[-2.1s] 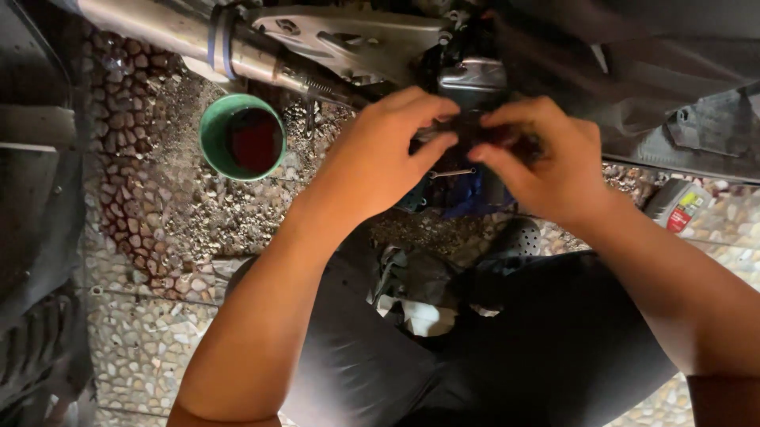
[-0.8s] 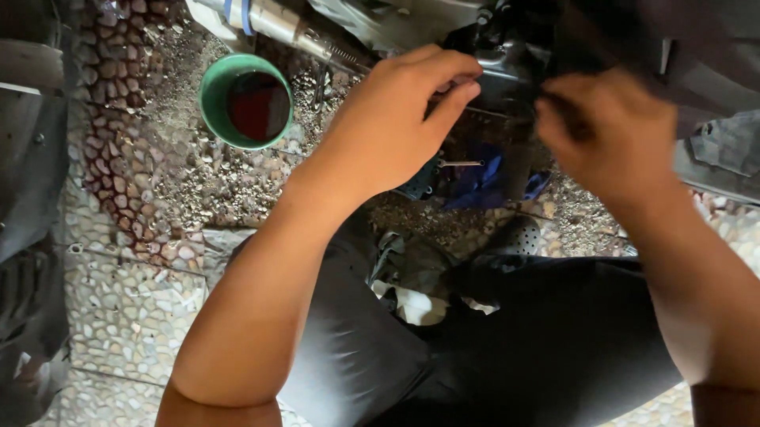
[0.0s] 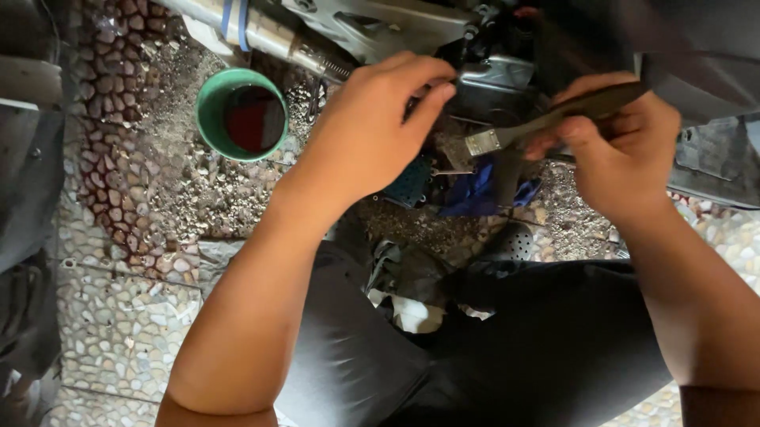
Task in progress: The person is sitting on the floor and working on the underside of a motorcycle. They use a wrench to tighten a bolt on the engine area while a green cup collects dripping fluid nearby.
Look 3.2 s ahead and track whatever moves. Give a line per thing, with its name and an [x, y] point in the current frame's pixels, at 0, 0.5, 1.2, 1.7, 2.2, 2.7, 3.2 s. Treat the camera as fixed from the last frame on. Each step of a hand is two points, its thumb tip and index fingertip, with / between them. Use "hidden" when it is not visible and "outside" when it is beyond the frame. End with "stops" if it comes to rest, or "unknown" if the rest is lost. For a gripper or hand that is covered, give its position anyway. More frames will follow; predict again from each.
paintbrush with dark handle: [540, 125] [561, 130] [489, 98] [471, 98] [464, 79] [490, 68] [513, 68]
left hand: [448, 90]/[448, 73] [432, 82]/[433, 64] [438, 85]/[437, 70] [438, 89]/[438, 74] stops
right hand: [561, 115]/[564, 105] [611, 123]/[587, 109] [496, 143]/[497, 121] [451, 150]/[463, 129] [459, 124]/[472, 101] [469, 119]/[486, 99] [486, 108]/[503, 101]

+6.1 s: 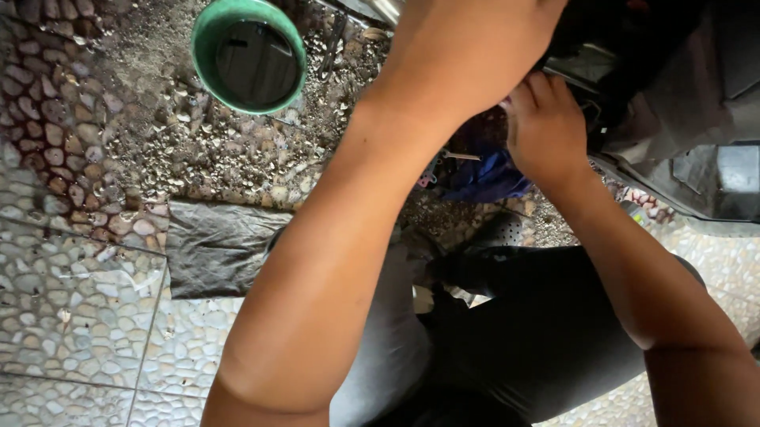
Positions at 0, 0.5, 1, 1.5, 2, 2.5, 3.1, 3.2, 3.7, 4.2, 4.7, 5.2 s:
right hand: [502, 113]/[500, 99] [511, 117]/[518, 103] [520, 111]/[529, 98] [523, 108]/[537, 101] [532, 103]/[544, 101] [479, 175]/[470, 157] [488, 143]/[479, 116] [485, 146]/[476, 118] [492, 149]/[477, 118] [491, 144]/[479, 114] [489, 118]/[494, 108] [476, 133]/[479, 127]

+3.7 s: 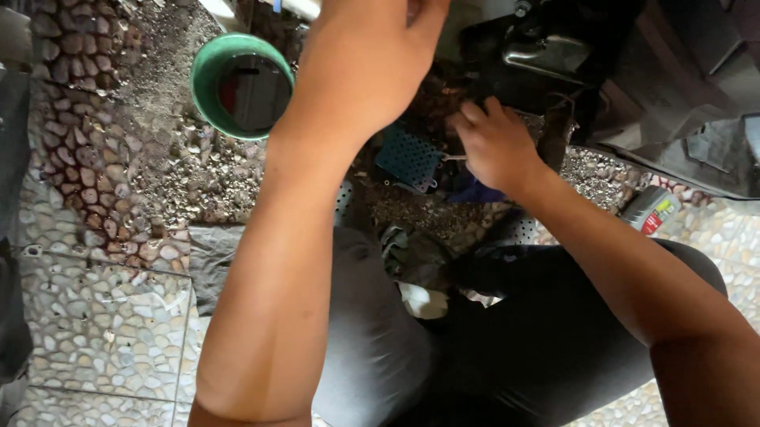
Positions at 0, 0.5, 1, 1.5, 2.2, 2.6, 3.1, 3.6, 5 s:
paintbrush with dark handle: hidden hidden hidden hidden hidden [446, 129] [452, 108] hidden hidden
left hand: outside outside outside outside outside outside [451, 7]/outside [453, 16]/[445, 4] outside
right hand: [472, 156]/[454, 127] [470, 152]/[454, 124] [462, 126]/[467, 116] [449, 144]/[452, 137] [455, 163]/[447, 164] [432, 144]/[431, 140] [449, 120]/[444, 121] [450, 140]/[447, 141] [521, 135]/[534, 123]

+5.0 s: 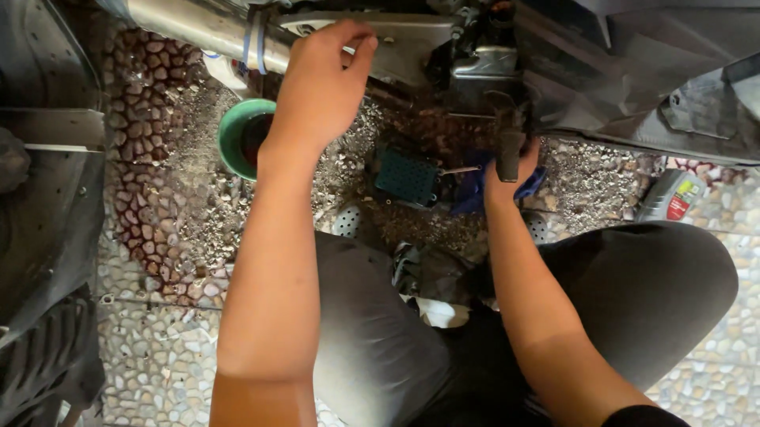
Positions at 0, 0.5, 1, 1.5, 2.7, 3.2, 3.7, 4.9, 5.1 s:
paintbrush with dark handle: hidden [526, 142] [513, 150] hidden [470, 119] [454, 122] [478, 125] [470, 124] [475, 142]
left hand: [372, 41]/[373, 31] [416, 30]/[413, 24] [408, 47]/[405, 39] [415, 47]/[411, 38] [409, 44]/[406, 35] [408, 45]/[404, 41] stops
right hand: [515, 137]/[527, 125] [530, 146]/[533, 138] [515, 156]/[518, 152] [488, 159]/[498, 142] [480, 144]/[486, 134] [465, 142]/[463, 145] [481, 133]/[463, 146] [466, 139]/[459, 153] [467, 151]/[460, 164]

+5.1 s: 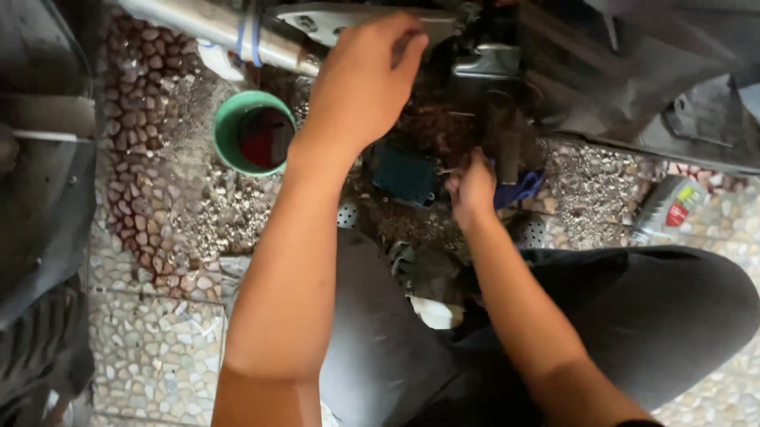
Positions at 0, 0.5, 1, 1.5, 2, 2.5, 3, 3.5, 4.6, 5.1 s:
paintbrush with dark handle: [480, 136] hidden hidden hidden hidden [480, 105] [489, 72] [490, 89] [500, 78] [463, 89]
left hand: [421, 35]/[416, 26] [418, 30]/[416, 20] [420, 32]/[416, 23] [424, 36]/[418, 28] [418, 36]/[413, 27] [417, 31]/[414, 23] [422, 37]/[417, 30] [433, 47]/[428, 39] [434, 53]/[427, 42] [430, 53]/[426, 43]
right hand: [471, 145]/[463, 158] [511, 157]/[524, 139] [520, 145]/[513, 145] [502, 163]/[508, 154] [455, 175]/[451, 183] [475, 139]/[478, 117] [486, 109]/[488, 87] [476, 124]/[477, 99] [488, 115]/[489, 92] [461, 138]/[450, 112]

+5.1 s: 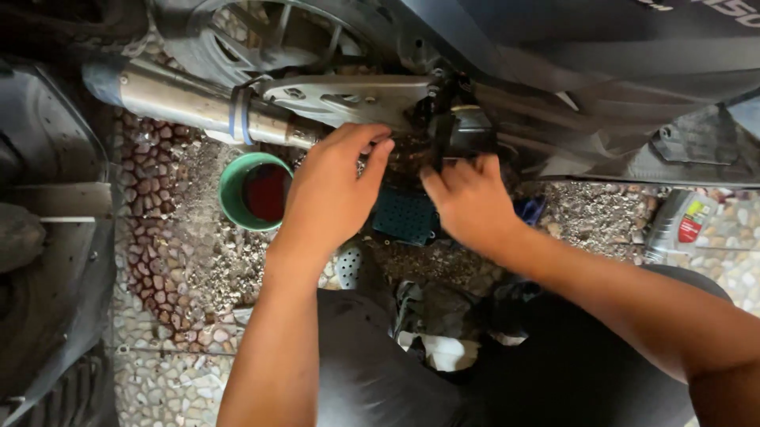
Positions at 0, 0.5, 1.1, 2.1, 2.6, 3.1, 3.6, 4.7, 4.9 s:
paintbrush with dark handle: [439, 147] [439, 152] [457, 156] [491, 151] [462, 208] [518, 231] [527, 234] [542, 192] [513, 180]
left hand: [388, 143]/[386, 129] [390, 144]/[386, 129] [388, 145]/[385, 130] [392, 146]/[390, 129] [408, 148]/[407, 133] [405, 147]/[400, 140] [395, 153]/[390, 141] [410, 240]/[401, 223] [417, 247]/[413, 224]
right hand: [443, 194]/[429, 170] [439, 197]/[429, 178] [465, 193]/[448, 170] [502, 191]/[497, 174] [457, 258]/[471, 240] [508, 297]/[507, 276] [537, 290]/[529, 268] [528, 241]/[533, 221] [521, 218]/[519, 194]

